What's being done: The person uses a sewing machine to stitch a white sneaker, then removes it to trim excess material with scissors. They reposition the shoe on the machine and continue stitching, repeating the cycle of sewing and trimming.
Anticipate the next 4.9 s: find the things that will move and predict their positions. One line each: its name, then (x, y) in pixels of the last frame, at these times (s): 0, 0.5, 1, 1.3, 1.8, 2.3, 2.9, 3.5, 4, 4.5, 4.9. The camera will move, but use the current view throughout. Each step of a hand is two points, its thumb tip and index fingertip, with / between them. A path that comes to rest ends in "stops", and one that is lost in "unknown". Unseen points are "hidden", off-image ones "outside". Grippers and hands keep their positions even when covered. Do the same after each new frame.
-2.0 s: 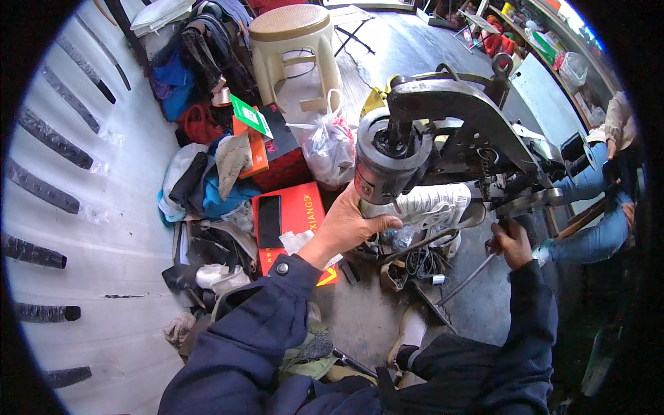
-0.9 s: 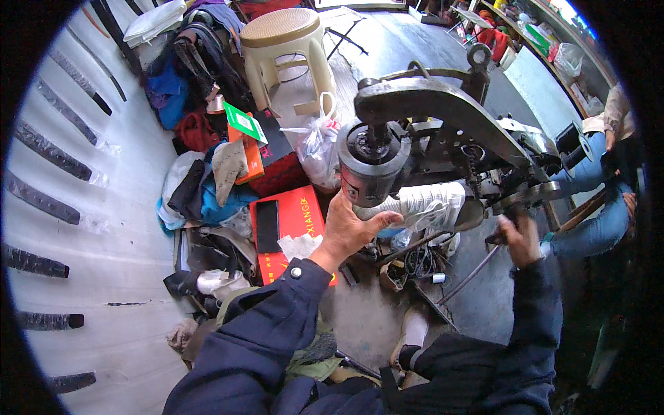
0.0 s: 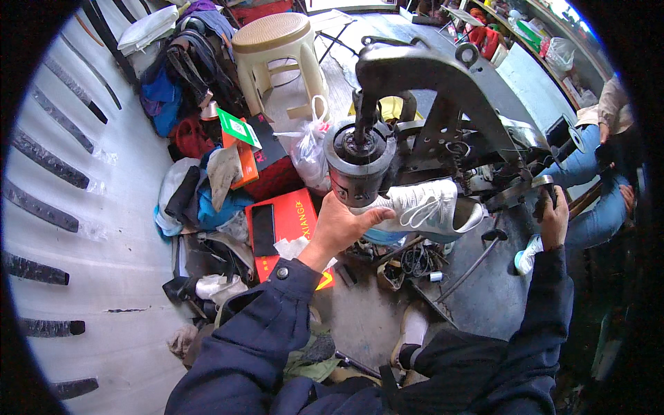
white sneaker with blue sole: (420, 209) (417, 208) (417, 207) (407, 211) (393, 208) (390, 208) (390, 211) (385, 208) (401, 209) stops
large black scissors: hidden hidden hidden hidden hidden hidden hidden (429, 270) (416, 303) (365, 294) (361, 279)
left hand: (395, 216)/(380, 191) (394, 219)/(382, 188) (389, 215)/(382, 189) (384, 212)/(380, 201) (371, 217)/(364, 189) (356, 218)/(353, 189) (335, 227)/(342, 213) (329, 226)/(340, 218) (338, 219)/(343, 211) (339, 208)/(336, 200) (337, 207)/(341, 185)
right hand: (548, 190)/(546, 188) (506, 209)/(499, 213) (478, 174)/(477, 180) (418, 173)/(424, 160) (412, 219)/(411, 198) (446, 230)/(458, 207) (410, 268)/(423, 262) (408, 274)/(409, 281) (404, 319)/(398, 317) (390, 286)/(351, 320) (392, 271)/(345, 311)

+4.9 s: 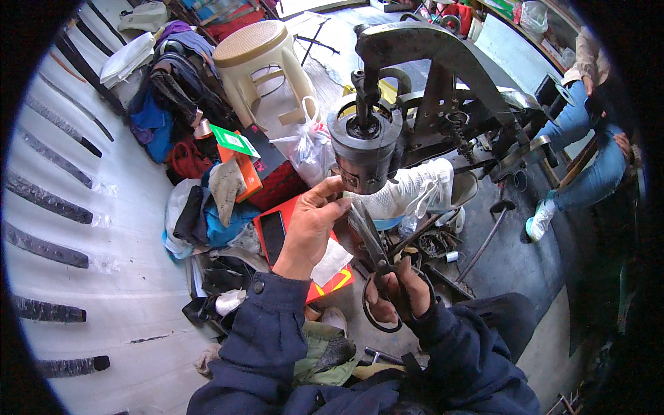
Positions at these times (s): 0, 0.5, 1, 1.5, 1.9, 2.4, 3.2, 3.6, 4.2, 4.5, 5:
white sneaker with blue sole: (410, 192) (410, 192) (410, 192) (410, 192) (410, 192) (410, 192) (406, 194) (350, 208) (409, 304) (442, 324) (435, 316)
large black scissors: (382, 268) (382, 259) (382, 260) (382, 257) (380, 257) (412, 286) (429, 242) hidden hidden hidden hidden
left hand: (346, 200)/(346, 179) (349, 202)/(344, 195) (350, 200)/(342, 197) (350, 201)/(339, 196) (349, 201)/(340, 203) (350, 201)/(347, 183) (381, 220)/(361, 176) (316, 224)/(294, 202) (370, 307)/(364, 277) (377, 301)/(394, 275) (375, 273)/(390, 263)
right hand: (411, 255)/(371, 303) (413, 244)/(374, 293) (410, 245)/(372, 292) (408, 246)/(371, 291) (398, 256)/(369, 290) (397, 296)/(408, 300) (426, 242)/(434, 235) (429, 263)/(432, 251) (435, 265)/(420, 283) (474, 280)/(431, 274) (456, 268)/(417, 269)

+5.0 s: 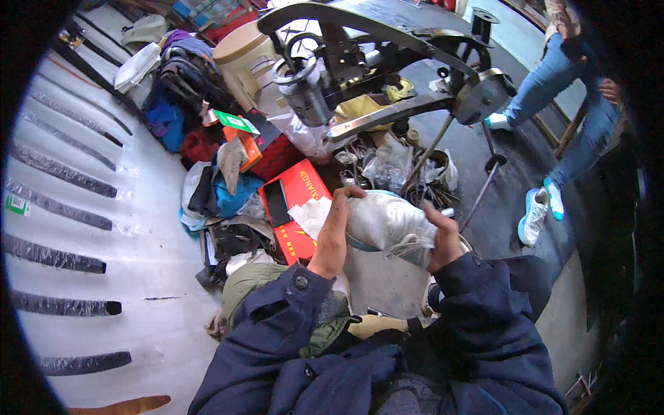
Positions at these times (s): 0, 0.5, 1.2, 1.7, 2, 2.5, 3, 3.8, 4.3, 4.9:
white sneaker with blue sole: (388, 224) (446, 236) (520, 140) stops
white sneaker with blue sole: (533, 216) (533, 216) (533, 211) (533, 214) (531, 219) (514, 224) (380, 227) (376, 217) (410, 229) (426, 223)
left hand: (343, 201)/(360, 196) (399, 247)/(396, 233) (409, 254)/(407, 237) (401, 261)/(397, 249) (391, 261)/(386, 251) (400, 257)/(396, 246) (324, 219)/(341, 191) (333, 218)/(353, 202) (356, 220)/(356, 208) (401, 275)/(395, 272)
right hand: (427, 200)/(393, 207) (468, 220)/(472, 216) (526, 220)/(529, 218) (534, 222)/(540, 211) (537, 223)/(540, 213) (530, 217)/(535, 222) (430, 196)/(427, 204) (411, 210)/(403, 203) (428, 220)/(428, 212) (420, 208)/(419, 201)

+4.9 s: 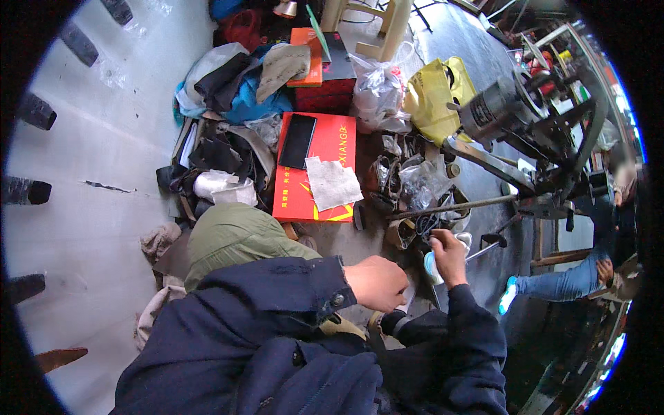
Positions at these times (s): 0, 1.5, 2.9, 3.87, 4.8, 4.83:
white sneaker with blue sole: (438, 261) (458, 258) stops
large black scissors: hidden (410, 232) (470, 259) (406, 295) (407, 281) (407, 282)
white fabric sheet: (333, 184) (358, 188) (417, 236) (377, 191) (378, 223) (378, 223)
left hand: (403, 301)/(393, 292) (369, 182)/(371, 164) (393, 235)/(397, 246) (377, 206)/(392, 184) (392, 240)/(406, 216) (391, 240)/(405, 216)
right hand: (433, 241)/(434, 233) (411, 232)/(412, 229) (439, 273)/(441, 247) (423, 309)/(385, 309) (422, 284)/(381, 302) (422, 285)/(381, 302)

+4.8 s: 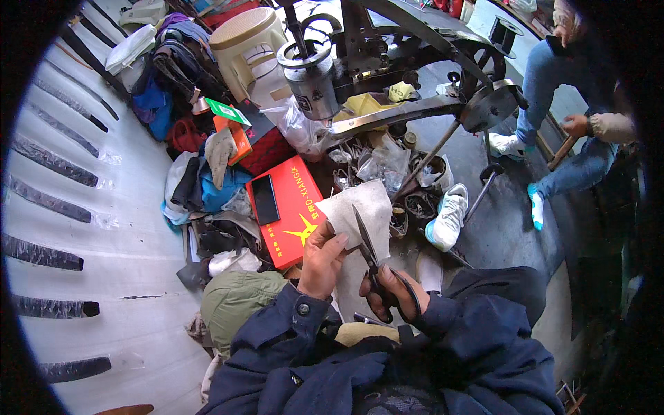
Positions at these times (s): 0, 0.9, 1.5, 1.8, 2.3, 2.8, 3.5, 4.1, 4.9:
large black scissors: (373, 266) (374, 272) (387, 258) (385, 268) (435, 231) (425, 236) (384, 273) (391, 268) (393, 268)
white fabric sheet: (359, 228) (359, 221) (367, 210) (364, 209) (377, 253) (396, 245) (358, 207) (385, 223) (388, 227)
left hand: (341, 238)/(347, 212) (341, 238)/(347, 211) (360, 236)/(368, 219) (349, 231)/(358, 212) (351, 244)/(357, 240) (375, 247)/(376, 239) (321, 221)/(330, 216) (341, 233)/(355, 228) (344, 238)/(358, 227)
right hand: (384, 262)/(364, 294) (388, 273)/(375, 302) (401, 267)/(390, 294) (391, 272)/(384, 294) (417, 242)/(423, 224) (408, 247)/(420, 233) (387, 284)/(385, 298) (389, 272)/(390, 295) (391, 272)/(395, 294)

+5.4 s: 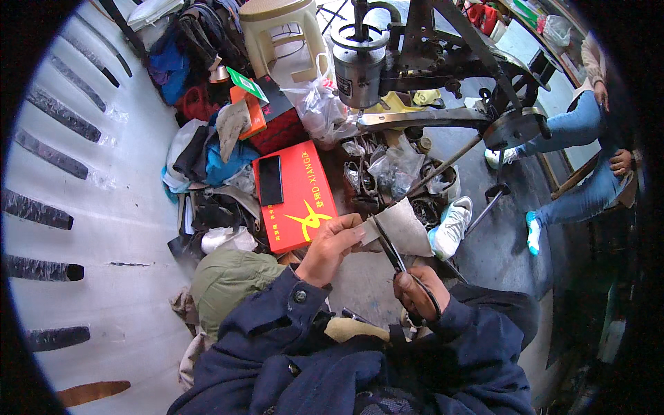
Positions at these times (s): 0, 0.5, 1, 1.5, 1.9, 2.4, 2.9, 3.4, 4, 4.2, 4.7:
large black scissors: (400, 268) (406, 262) (395, 259) (389, 260) (402, 245) (412, 249) (423, 246) (394, 267) (399, 261) (400, 262) (403, 266)
white fabric sheet: (399, 228) (389, 236) (251, 199) (190, 213) hidden hidden hidden hidden hidden hidden hidden
small white fabric patch: hidden hidden (226, 194) (277, 228) (327, 259) (384, 268) (385, 254) (371, 232) (377, 232) stops
left hand: (358, 231)/(373, 225) (363, 233)/(360, 242) (228, 199)/(227, 200) (189, 205)/(189, 211) (317, 260)/(322, 254) (377, 269)/(380, 264) (382, 255)/(383, 255) (367, 233)/(370, 234) (375, 235)/(376, 236) stops
right hand: (396, 274)/(401, 297) (401, 271)/(402, 290) (385, 266)/(384, 287) (376, 268)/(380, 288) (376, 272)/(382, 263) (386, 271)/(392, 262) (400, 263)/(401, 262) (387, 278)/(382, 282) (387, 274)/(385, 269) (389, 274)/(388, 273) (390, 280)/(394, 284)

